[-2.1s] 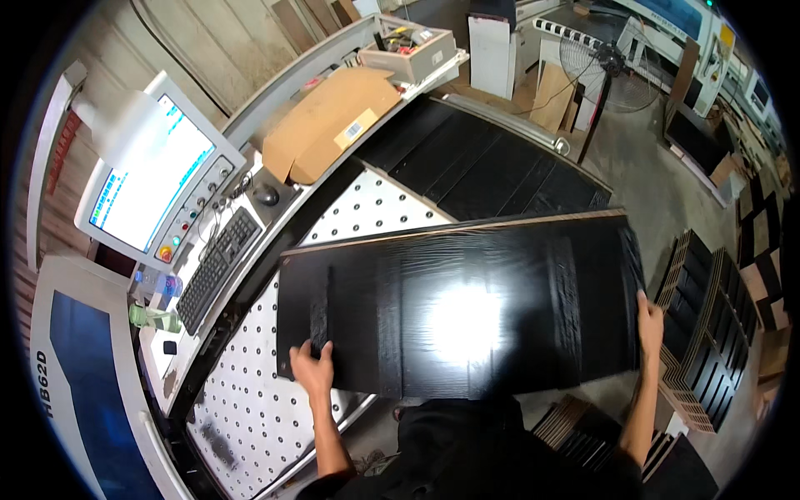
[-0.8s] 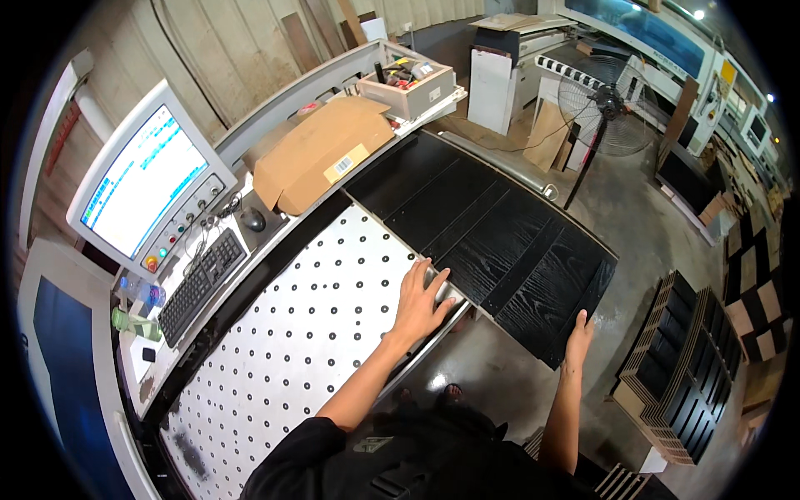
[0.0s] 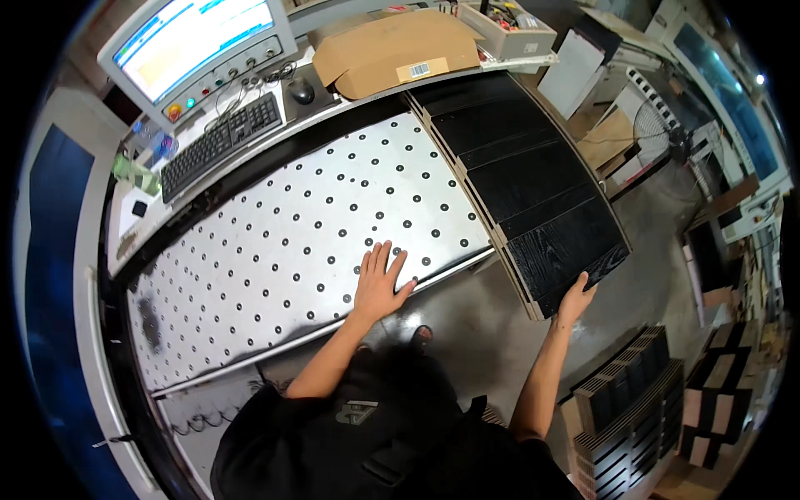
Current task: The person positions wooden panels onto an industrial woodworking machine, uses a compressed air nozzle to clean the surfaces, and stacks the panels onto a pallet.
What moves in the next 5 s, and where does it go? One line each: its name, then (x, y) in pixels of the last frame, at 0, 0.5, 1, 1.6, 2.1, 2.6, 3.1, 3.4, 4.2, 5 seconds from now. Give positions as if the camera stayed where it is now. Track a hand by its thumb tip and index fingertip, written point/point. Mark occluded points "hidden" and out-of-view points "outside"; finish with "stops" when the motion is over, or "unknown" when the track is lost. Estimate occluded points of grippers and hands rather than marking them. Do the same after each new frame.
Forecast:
black compressed air gun: (119, 439) (119, 439) (119, 439) (119, 439) (119, 439) (119, 439) (119, 439) (117, 417) outside outside
left hand: (412, 283)/(403, 253) (345, 322)/(330, 296) (264, 418)/(245, 410) (317, 472)/(308, 476) outside outside outside outside outside outside
right hand: (584, 272)/(594, 270) (531, 299)/(549, 291) (245, 361)/(242, 361) (224, 401)/(225, 403) outside outside (126, 425)/(105, 393) (124, 415)/(119, 392) outside outside

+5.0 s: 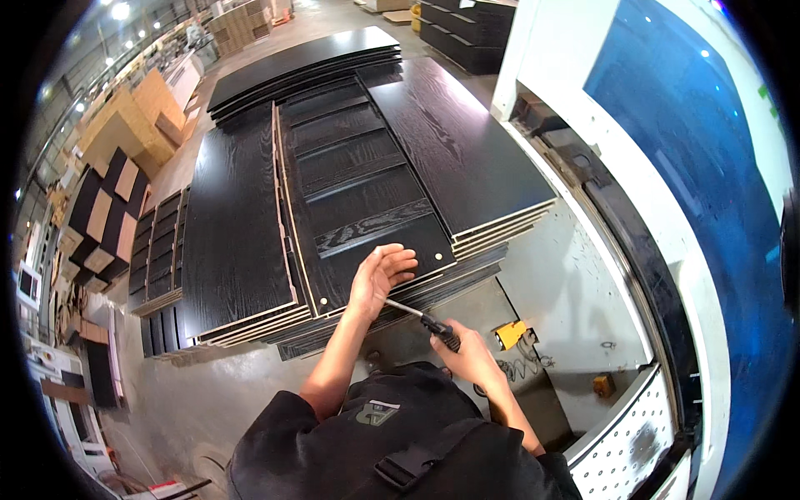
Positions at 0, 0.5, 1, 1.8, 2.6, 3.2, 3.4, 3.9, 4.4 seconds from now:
black slatted wooden panel: (240, 225) (240, 225) (240, 225) (240, 225) (231, 226) (235, 217) (234, 213) (226, 190) (319, 159)
black compressed air gun: (440, 331) (525, 316) (492, 353) (699, 316) stops
left hand: (377, 248)/(400, 248) (404, 252)/(409, 249) (397, 268)/(408, 264) (321, 278)/(320, 270) (194, 323)/(193, 332) (189, 318)/(191, 337) (182, 315)/(184, 334) (161, 259)/(159, 273) (294, 224)/(283, 201)
right hand: (434, 342)/(440, 334) (510, 322)/(515, 319) (475, 367)/(474, 348) (691, 307)/(702, 318) (320, 312)/(309, 285) (296, 319)/(295, 288) (299, 320)/(301, 288) (302, 322)/(305, 292) (310, 238)/(328, 214)

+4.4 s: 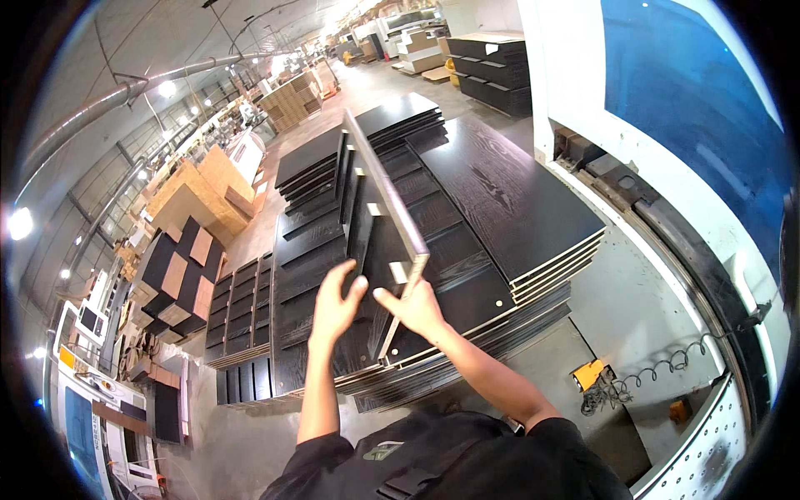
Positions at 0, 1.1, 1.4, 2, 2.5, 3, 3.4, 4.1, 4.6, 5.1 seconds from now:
black slatted wooden panel: (381, 225) (481, 281) (488, 286) (506, 318) (572, 424) outside outside hidden (693, 496) hidden
left hand: (362, 282)/(352, 263) (435, 323)/(427, 299) (417, 280)/(407, 259) (416, 242)/(408, 227) (522, 286)/(518, 264) (638, 428)/(652, 409) (647, 462)/(662, 449) (699, 438)/(716, 423) (708, 435)/(719, 422) (723, 429)/(733, 414)
right hand: (378, 293)/(393, 272) (629, 335)/(617, 330) (644, 361)/(633, 359) (613, 434)/(603, 437) outside outside outside unknown

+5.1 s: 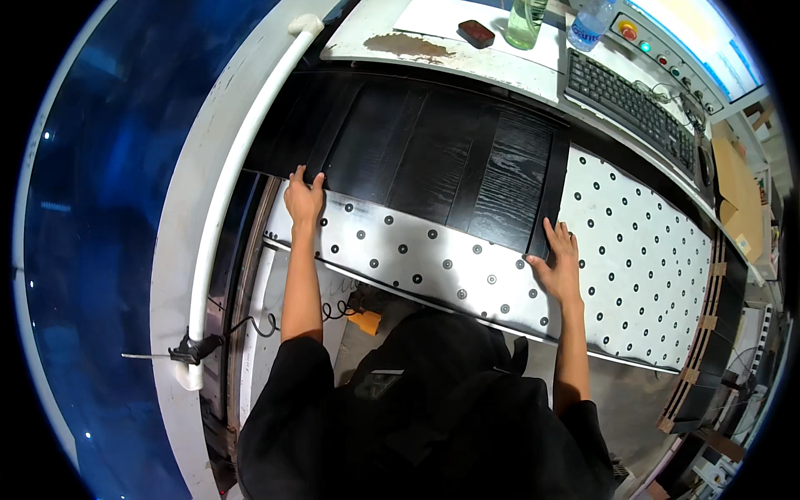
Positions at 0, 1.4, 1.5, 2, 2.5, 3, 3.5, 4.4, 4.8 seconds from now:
black slatted wooden panel: (419, 156) (426, 160) (428, 155) (449, 151) (468, 150) (466, 152) (458, 154) (455, 191) (455, 191)
left hand: (323, 176)/(303, 168) (327, 185)/(290, 184) (327, 186)/(288, 185) (317, 194)/(287, 186) (312, 194)/(283, 185) (309, 195)/(282, 185) (315, 189)/(284, 183) (337, 191)/(306, 184) (572, 296)/(569, 259)
right hand: (526, 259)/(547, 222) (523, 256)/(549, 217) (522, 257)/(546, 219) (525, 266)/(543, 228) (521, 268)/(540, 227) (519, 268)/(540, 227) (518, 261)/(541, 224) (503, 318)/(526, 297) (546, 400)/(551, 387)

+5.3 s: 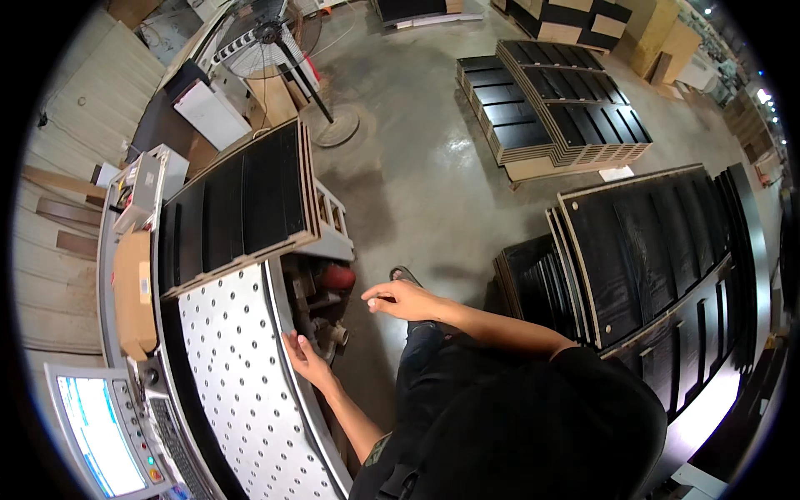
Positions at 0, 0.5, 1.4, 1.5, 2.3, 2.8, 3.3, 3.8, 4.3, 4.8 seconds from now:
black slatted wooden panel: (238, 210) (240, 211) (268, 191) (277, 190) (303, 187) (313, 189) (327, 188) (387, 127) (453, 77) (472, 84)
left hand: (300, 336)/(286, 331) (263, 260)/(290, 261) (340, 194)/(349, 198) (358, 184)/(367, 192) (190, 261)/(183, 276) (171, 250)/(170, 261) (173, 237)/(177, 257) (233, 124)/(235, 149) (365, 34)/(363, 50) (439, 13)/(436, 23)
right hand: (372, 303)/(365, 295) (300, 183)/(325, 190) (336, 129)/(339, 146) (349, 113)/(351, 130) (414, 88)/(411, 106) (419, 102)/(416, 117) (424, 107)/(425, 128) (498, 85)/(497, 106) (572, 95)/(566, 116) (548, 137)/(538, 150)

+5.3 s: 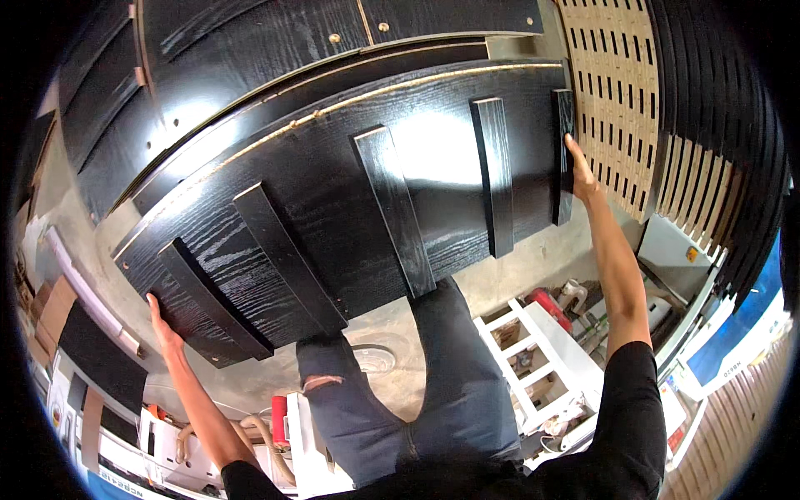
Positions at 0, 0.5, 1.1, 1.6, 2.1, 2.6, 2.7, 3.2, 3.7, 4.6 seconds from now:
black slatted wooden panel: (362, 212) (359, 188) (348, 186) (346, 179) (333, 186) (311, 184) (309, 187) (312, 187) (298, 195) (302, 193)
left hand: (150, 294)/(164, 285) (153, 271)/(167, 264) (233, 318)/(238, 292) (222, 311)/(226, 284) (223, 313)/(228, 280) (228, 310)/(233, 277) (229, 310)/(233, 277) (230, 309)/(236, 277) (170, 278)/(185, 265) (173, 281)/(185, 268)
right hand: (567, 137)/(550, 137) (551, 119)/(546, 128) (545, 120)/(542, 129) (539, 114)/(527, 119) (548, 123)/(548, 124) (508, 202)/(489, 190) (502, 197)/(485, 183) (511, 198)/(484, 183) (564, 122)/(558, 127) (550, 122)/(542, 130)

